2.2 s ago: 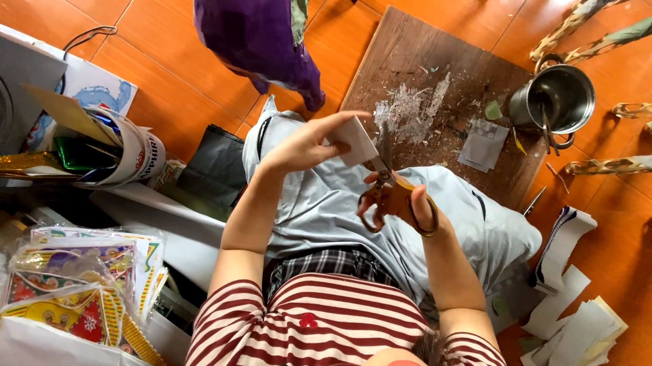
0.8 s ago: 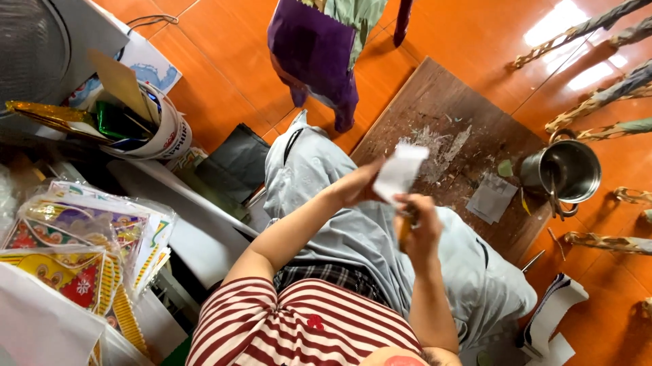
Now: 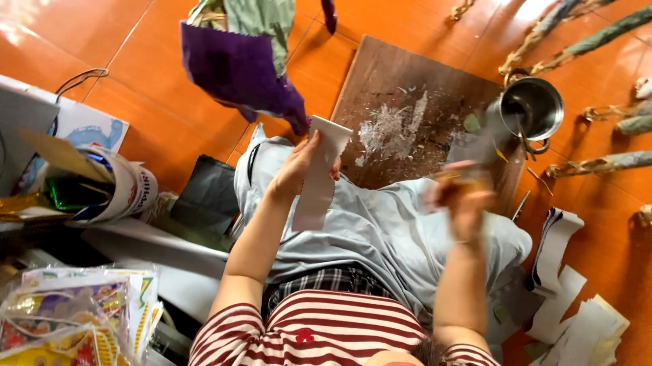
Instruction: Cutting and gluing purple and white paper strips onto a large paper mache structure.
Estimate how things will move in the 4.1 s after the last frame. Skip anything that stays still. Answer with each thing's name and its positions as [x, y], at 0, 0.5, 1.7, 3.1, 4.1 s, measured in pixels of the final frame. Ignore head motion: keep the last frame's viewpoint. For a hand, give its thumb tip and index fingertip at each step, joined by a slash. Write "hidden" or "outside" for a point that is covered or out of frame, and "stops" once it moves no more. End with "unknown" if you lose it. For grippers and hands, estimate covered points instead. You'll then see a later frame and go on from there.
yellow-handled scissors: [461, 185] hidden [400, 212] [460, 168] [460, 168]
bunch of purple and white paper strips: [321, 173] [344, 153] [357, 184] [372, 193] [362, 174]
purple paper strip with white back: hidden hidden hidden [404, 170] [373, 171]
left hand: [317, 132]/[336, 145] [328, 111]/[366, 125] [370, 169]/[368, 187] [378, 187]/[381, 183] [358, 150]/[374, 153]

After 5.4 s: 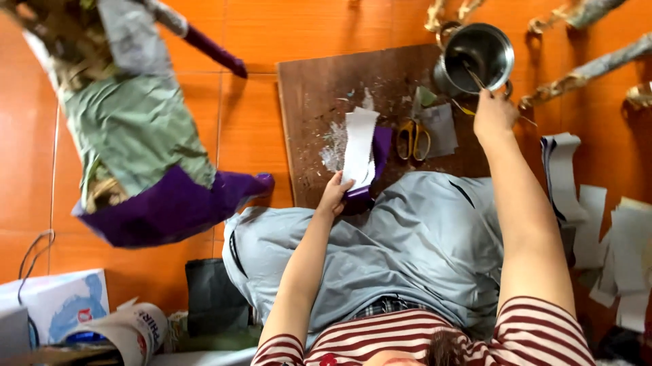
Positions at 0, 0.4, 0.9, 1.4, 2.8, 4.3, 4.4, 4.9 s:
wooden glue stick: [476, 79] [488, 80] [464, 82] [326, 149] [337, 207] [462, 96] [465, 96] [389, 97]
purple paper strip with white back: [359, 150] [361, 152] [331, 153] [328, 157] [331, 153] [338, 164] [337, 161] [348, 170]
left hand: [354, 179]/[353, 169] [352, 183]/[350, 172] [325, 180]/[323, 174] [327, 188]/[329, 179] [329, 180]/[338, 178] [344, 197]/[349, 188] [346, 195]/[348, 187] [333, 188]/[328, 183]
right hand: [477, 114]/[490, 91] [495, 101]/[497, 93] [481, 110]/[476, 106] [369, 168]/[359, 155] [382, 242]/[375, 225] [463, 97]/[457, 94] [473, 99]/[466, 96] [348, 169]/[341, 158]

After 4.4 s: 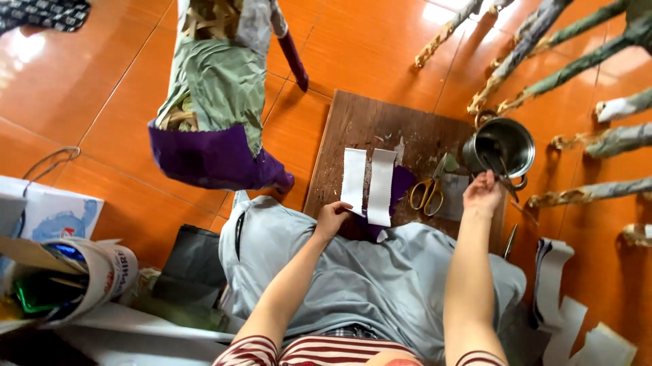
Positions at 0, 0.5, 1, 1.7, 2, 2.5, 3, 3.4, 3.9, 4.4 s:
wooden glue stick: [487, 166] [435, 126] stops
purple paper strip with white back: [352, 180] [363, 186] [213, 149] [191, 97] [198, 96] [203, 90] [195, 89] [203, 101] [229, 89] [229, 89]
purple paper strip with white back: [380, 187] [380, 187] [380, 187] [380, 187] [380, 187] [380, 187] [380, 187] [380, 187] [382, 150] [370, 152]
left hand: [348, 214]/[352, 207] [348, 192]/[347, 185] [122, 148]/[137, 156] [140, 86]/[151, 107] [166, 87]/[171, 108] [168, 92]/[181, 97] [149, 110]/[167, 97] [148, 117]/[163, 107] [307, 172]/[310, 169] [359, 186]/[362, 184]
right hand: [491, 175]/[486, 170] [364, 186]/[362, 174] [296, 127]/[291, 124] [250, 102]/[244, 110] [249, 112]/[245, 115] [245, 112]/[259, 87] [238, 117]/[241, 87] [242, 134]/[248, 100] [373, 200]/[374, 187] [375, 189]/[375, 179]

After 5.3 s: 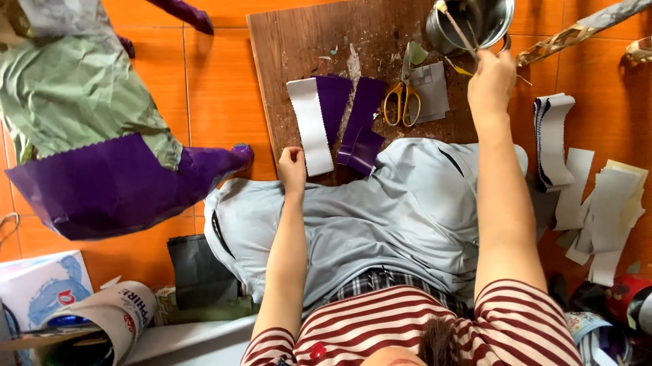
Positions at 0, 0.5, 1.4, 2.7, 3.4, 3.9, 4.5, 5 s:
wooden glue stick: [458, 30] [288, 110] [309, 143] [434, 24] stops
purple paper strip with white back: [310, 126] [296, 124] [299, 118] [302, 115] [289, 124] [226, 166] outside outside
left hand: [301, 150]/[298, 150] [304, 153]/[287, 149] [303, 148]/[304, 152] [311, 152]/[314, 143] [312, 146]/[312, 132] [172, 215]/[158, 208] outside outside
right hand: [482, 65]/[475, 56] [335, 119]/[325, 109] [349, 168]/[337, 149] [388, 112]/[386, 96] [327, 147]/[329, 139] [290, 116]/[287, 110] [291, 123]/[278, 98] [102, 135]/[89, 112]

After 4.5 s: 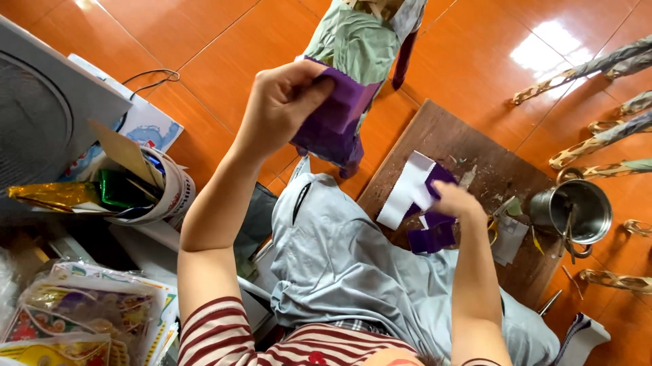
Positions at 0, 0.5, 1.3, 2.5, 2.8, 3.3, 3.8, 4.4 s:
purple paper strip with white back: [334, 107] [347, 67] [322, 44] [322, 51] [324, 58] [323, 48] [318, 60] [316, 70]
purple paper strip with white back: [405, 190] [405, 190] [405, 190] [405, 190] [405, 190] [405, 190] [405, 190] [412, 175]
left hand: [330, 87]/[337, 85] [316, 4]/[312, 17] outside/[261, 22] [288, 46]/[292, 53] [288, 62]/[295, 66] [268, 49]/[284, 47] [264, 57]/[275, 64] [381, 190]/[377, 181]
right hand: [428, 192]/[431, 173] [395, 101]/[402, 88] [384, 70]/[378, 73] [349, 86]/[363, 82] [353, 86]/[369, 78] [348, 94]/[364, 71] [345, 102]/[360, 82] [389, 214]/[387, 208]

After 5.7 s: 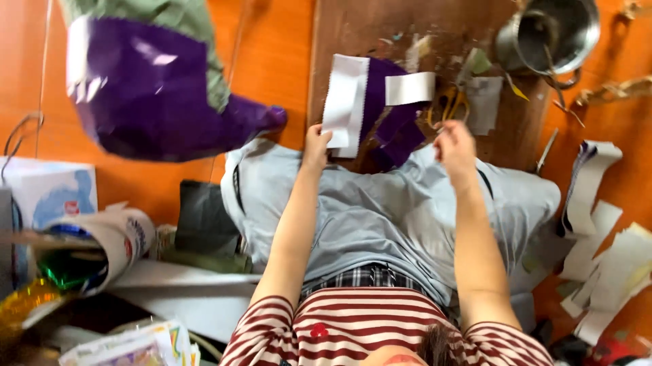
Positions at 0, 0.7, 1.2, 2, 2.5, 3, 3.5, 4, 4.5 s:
wooden glue stick: [550, 63] [325, 116] [341, 171] [352, 84] [399, 80] [435, 67] [473, 54] [511, 41] [511, 41]
purple paper strip with white back: [343, 104] [329, 107] [335, 106] [340, 107] [345, 107] [385, 110] [403, 114] [229, 174] outside
left hand: [332, 131]/[329, 123] [334, 134]/[343, 131] [335, 133]/[345, 130] [332, 137]/[341, 133] [331, 138]/[341, 135] [328, 129]/[342, 123] [324, 128]/[331, 122] [242, 141]/[237, 134] outside
right hand: [443, 130]/[438, 125] [375, 146]/[365, 126] [384, 208]/[376, 193] [367, 121]/[359, 103] [400, 112]/[397, 95] unknown

